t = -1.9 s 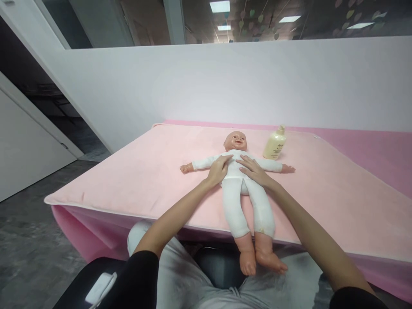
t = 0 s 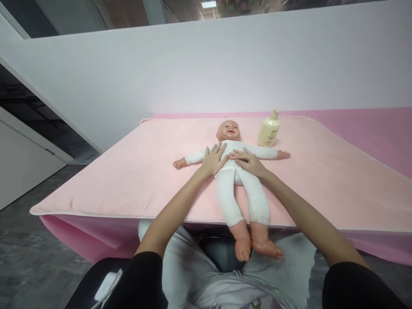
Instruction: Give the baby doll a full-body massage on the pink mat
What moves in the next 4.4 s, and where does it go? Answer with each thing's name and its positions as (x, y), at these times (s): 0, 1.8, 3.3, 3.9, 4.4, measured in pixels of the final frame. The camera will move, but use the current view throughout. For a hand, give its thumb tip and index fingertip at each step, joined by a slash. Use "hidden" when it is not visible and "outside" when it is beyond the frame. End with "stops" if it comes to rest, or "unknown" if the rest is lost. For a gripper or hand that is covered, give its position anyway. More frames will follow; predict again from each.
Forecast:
left hand: (229, 156)/(226, 145) (210, 149)/(197, 134) (213, 152)/(218, 140) (214, 153)/(220, 141) unknown
right hand: (234, 162)/(228, 159) (257, 149)/(271, 133) (256, 149)/(261, 133) (249, 154)/(243, 144) (266, 142)/(273, 132)

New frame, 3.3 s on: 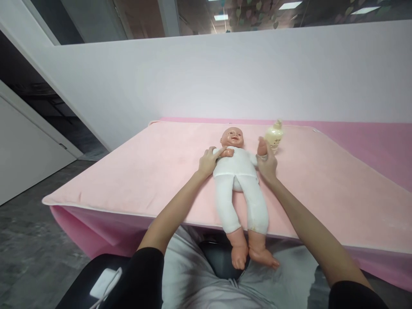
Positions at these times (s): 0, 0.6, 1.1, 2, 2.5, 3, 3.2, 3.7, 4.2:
right hand: (259, 156)/(264, 141) (252, 161)/(246, 150) (269, 150)/(276, 141) (253, 161)/(248, 150) (272, 152)/(284, 144) (258, 156)/(264, 147) (252, 162)/(245, 152) (268, 153)/(277, 148) (257, 157)/(261, 148)

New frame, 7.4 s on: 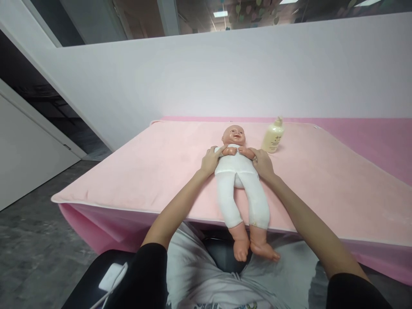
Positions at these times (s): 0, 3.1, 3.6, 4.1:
left hand: (220, 157)/(225, 146) (193, 142)/(202, 144) (195, 142)/(203, 143) (196, 143)/(203, 143)

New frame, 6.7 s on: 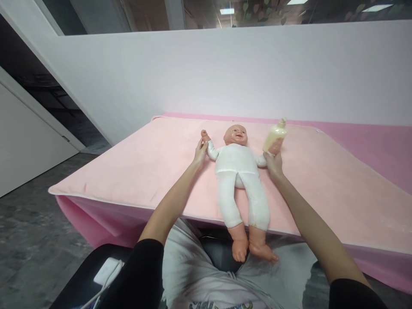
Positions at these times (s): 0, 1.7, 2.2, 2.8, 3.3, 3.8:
left hand: (209, 140)/(206, 136) (215, 149)/(206, 134) unknown
right hand: (265, 154)/(270, 147) (262, 154)/(269, 144) (272, 153)/(279, 144) (254, 160)/(247, 153) (266, 153)/(274, 148) (258, 159)/(257, 146)

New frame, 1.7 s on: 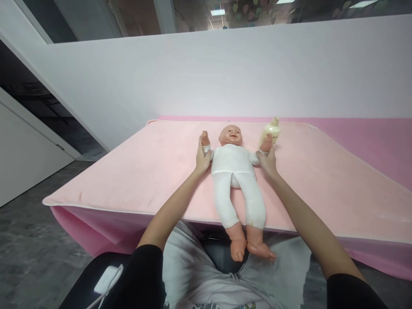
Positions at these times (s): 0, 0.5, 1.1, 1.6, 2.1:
right hand: (257, 153)/(264, 143) (267, 152)/(274, 142) (250, 160)/(242, 153) (261, 152)/(269, 146) (253, 158)/(252, 145)

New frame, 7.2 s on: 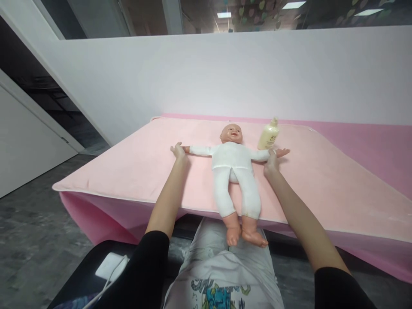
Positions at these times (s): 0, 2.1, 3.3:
left hand: (183, 141)/(178, 138) (216, 181)/(223, 168) (228, 177)/(234, 169)
right hand: (270, 149)/(283, 144) (252, 152)/(255, 141) (257, 151)/(262, 145)

